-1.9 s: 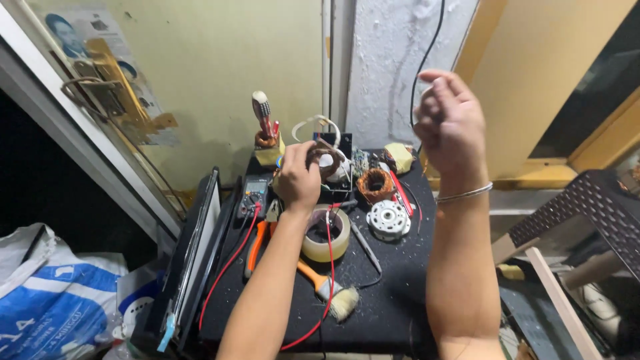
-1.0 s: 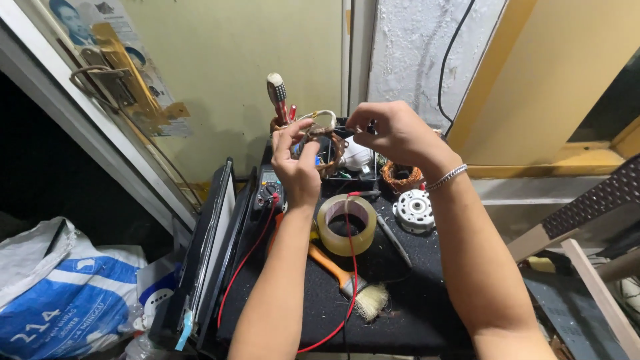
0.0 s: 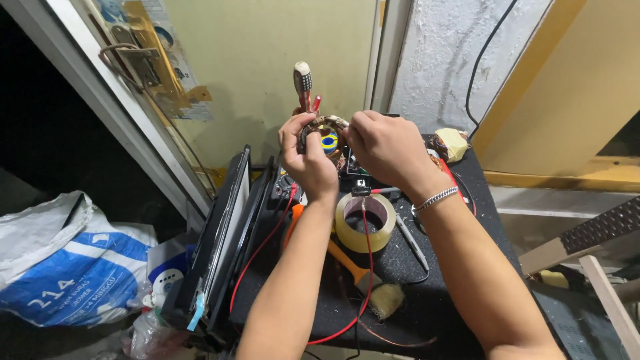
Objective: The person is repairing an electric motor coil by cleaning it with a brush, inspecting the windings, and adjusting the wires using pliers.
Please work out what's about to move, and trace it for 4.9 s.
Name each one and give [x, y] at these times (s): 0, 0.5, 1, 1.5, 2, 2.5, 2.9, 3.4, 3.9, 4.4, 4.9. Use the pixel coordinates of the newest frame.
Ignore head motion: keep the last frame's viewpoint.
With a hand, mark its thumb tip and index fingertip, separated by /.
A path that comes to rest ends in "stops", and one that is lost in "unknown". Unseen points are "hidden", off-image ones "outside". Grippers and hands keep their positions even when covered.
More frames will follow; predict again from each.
motor stator with dark copper windings and white leads: [326, 140] [335, 135] [345, 127] [345, 136] [363, 115] [368, 108] [340, 82] [266, 121] [352, 190] [350, 194] [359, 195]
thin copper wire strand: [375, 335] [368, 337] [376, 325] [386, 343] [385, 350] [368, 340] hidden hidden hidden hidden hidden
red multimeter test lead: [374, 191] [374, 191] [374, 191] [374, 191] [374, 191] [374, 191] [374, 191] [371, 213] [388, 262] stops
left hand: [315, 135]/[314, 119] [324, 125]/[304, 108] [346, 122]/[327, 115] [333, 130]/[335, 108] [371, 136]/[327, 100] [389, 133]/[379, 120] [336, 105]/[333, 93] [259, 161]/[255, 135] [356, 210]/[358, 199] [360, 215]/[359, 197] [354, 211]/[361, 201]
right hand: [349, 130]/[359, 135] [347, 129]/[365, 135] [366, 111]/[379, 129] [356, 118]/[352, 116] [367, 103]/[370, 105] [381, 88]/[385, 112] [474, 57]/[455, 79] [386, 196]/[369, 196] [438, 184]/[436, 177] [386, 166]/[379, 160] [397, 181]/[389, 173]

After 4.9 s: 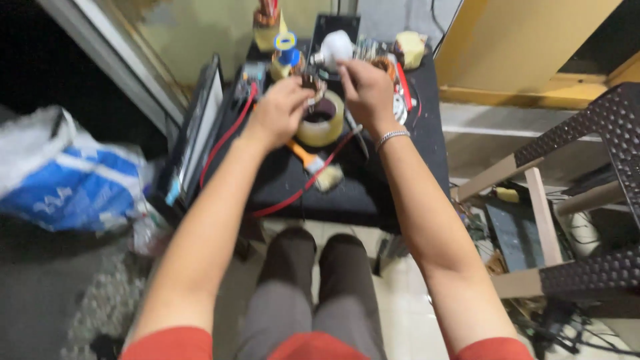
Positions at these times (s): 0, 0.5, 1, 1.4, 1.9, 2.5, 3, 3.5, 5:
left hand: [304, 103]/[311, 94] [301, 103]/[308, 95] [305, 105]/[304, 93] [305, 102]/[305, 95] [308, 94]/[310, 90] [311, 95]/[313, 94] [317, 105]/[316, 95] [318, 99]/[312, 101] [328, 113]/[324, 113]
right hand: [340, 72]/[335, 65] [337, 103]/[337, 101] [334, 105]/[333, 106] [335, 109]/[335, 107] [333, 110]/[328, 105] [331, 105]/[328, 106] [328, 111]/[328, 113] [328, 110]/[329, 107] [331, 102]/[335, 102]

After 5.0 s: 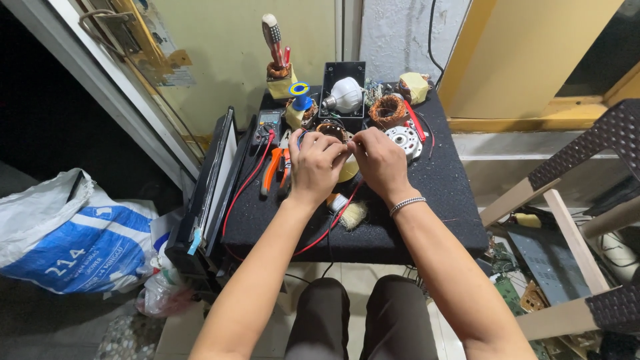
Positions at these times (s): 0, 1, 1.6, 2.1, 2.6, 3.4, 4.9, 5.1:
left hand: [349, 152]/[346, 152] [347, 149]/[345, 149] [348, 153]/[345, 155] [333, 154]/[344, 148] [346, 144]/[343, 146] [341, 148]/[342, 146] stops
right hand: [350, 141]/[355, 141] [351, 148]/[350, 144] [351, 143]/[354, 144] [354, 143]/[359, 141] [348, 158]/[351, 157] [353, 143]/[355, 134] [357, 148]/[360, 144] [354, 152]/[358, 145]

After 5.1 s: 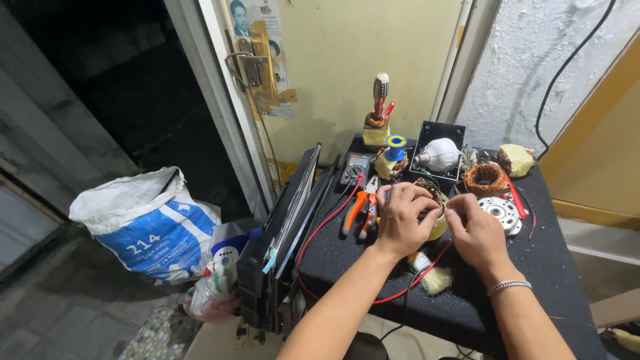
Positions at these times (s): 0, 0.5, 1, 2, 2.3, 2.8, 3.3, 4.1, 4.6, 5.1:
left hand: [440, 210]/[435, 210] [440, 210]/[435, 210] [438, 208]/[438, 206] [438, 213]/[446, 201] [437, 214]/[444, 202] [444, 211]/[445, 205] [443, 206]/[440, 206] [446, 216]/[443, 218] [435, 211]/[433, 207] [439, 208]/[437, 207]

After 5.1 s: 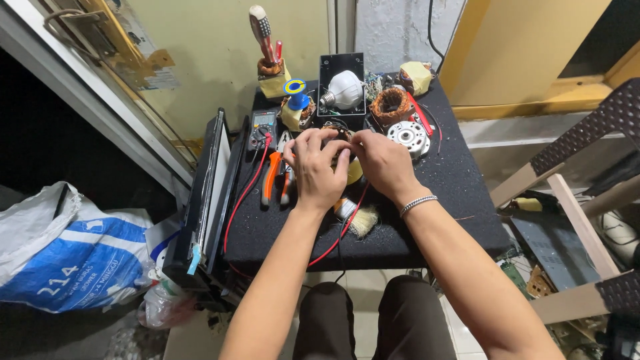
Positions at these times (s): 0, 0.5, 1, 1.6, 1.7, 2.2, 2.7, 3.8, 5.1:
motor stator with dark copper windings and white leads: [336, 135] [336, 135] [334, 137] [336, 138] [335, 139] [335, 139] [335, 139] [318, 131] [331, 144]
left hand: [347, 150]/[346, 149] [351, 151]/[351, 145] [347, 151]/[346, 151] [352, 156]/[352, 159] [357, 159]/[354, 162] [353, 157]/[345, 154] [347, 158]/[343, 149] [332, 147]/[328, 141] [339, 159]/[338, 151]
right hand: [353, 144]/[356, 142] [356, 153]/[358, 148] [358, 148]/[358, 145] [357, 145]/[357, 141] [357, 144]/[357, 141] [356, 144]/[355, 141] [358, 141]/[367, 140] [425, 98]/[425, 85] [440, 14]/[421, 10]

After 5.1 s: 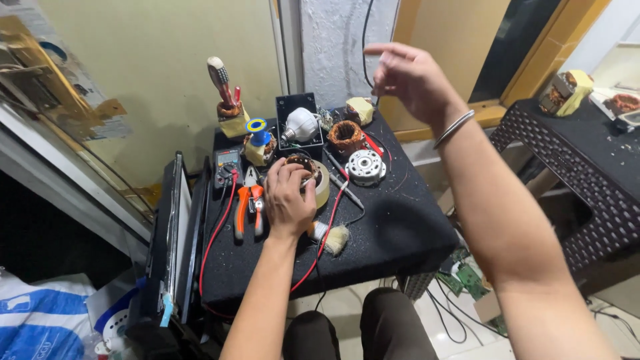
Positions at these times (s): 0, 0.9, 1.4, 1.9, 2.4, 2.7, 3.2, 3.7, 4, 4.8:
thin copper wire strand: [398, 180] [397, 159] [384, 152] [369, 143] [348, 130] [387, 107] [404, 111] [414, 131] [415, 132] [457, 99]
left hand: [310, 182]/[308, 176] [314, 181]/[310, 177] [317, 187]/[293, 159] [297, 183]/[303, 186] [301, 184]/[302, 185] [289, 182]/[290, 186] [273, 178]/[278, 181] [281, 176]/[284, 182] [293, 180]/[293, 183] [366, 186]/[348, 150]
right hand: [380, 59]/[364, 56] [399, 116]/[394, 126] [352, 156]/[347, 160] [375, 125]/[378, 126] [378, 90]/[382, 89] [405, 94]/[404, 88] [468, 79]/[469, 78] [546, 56]/[537, 98] [585, 30]/[553, 42] [572, 42]/[573, 58]

